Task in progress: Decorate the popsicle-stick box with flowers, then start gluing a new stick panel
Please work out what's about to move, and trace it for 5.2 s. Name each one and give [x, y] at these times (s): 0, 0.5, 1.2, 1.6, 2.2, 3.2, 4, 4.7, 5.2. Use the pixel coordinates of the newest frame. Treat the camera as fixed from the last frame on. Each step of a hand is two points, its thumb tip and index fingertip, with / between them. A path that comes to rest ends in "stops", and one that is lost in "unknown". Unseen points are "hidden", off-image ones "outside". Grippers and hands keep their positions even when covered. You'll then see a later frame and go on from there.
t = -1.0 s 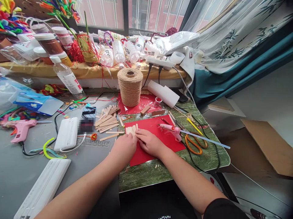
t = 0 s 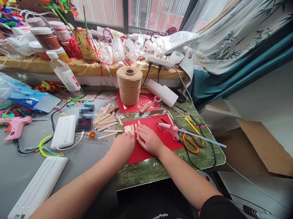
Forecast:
left hand: [132, 142]/[132, 140] [132, 142]/[132, 137] [123, 144]/[129, 142] [123, 143]/[127, 143] [126, 145]/[129, 143] [128, 143]/[131, 140] stops
right hand: [139, 138]/[134, 132] [136, 142]/[132, 135] [134, 141]/[130, 136] [134, 141]/[131, 138] [134, 142]/[131, 136] [134, 140]/[132, 138] [136, 139]/[133, 138] [138, 141]/[133, 134] [138, 139]/[135, 139]

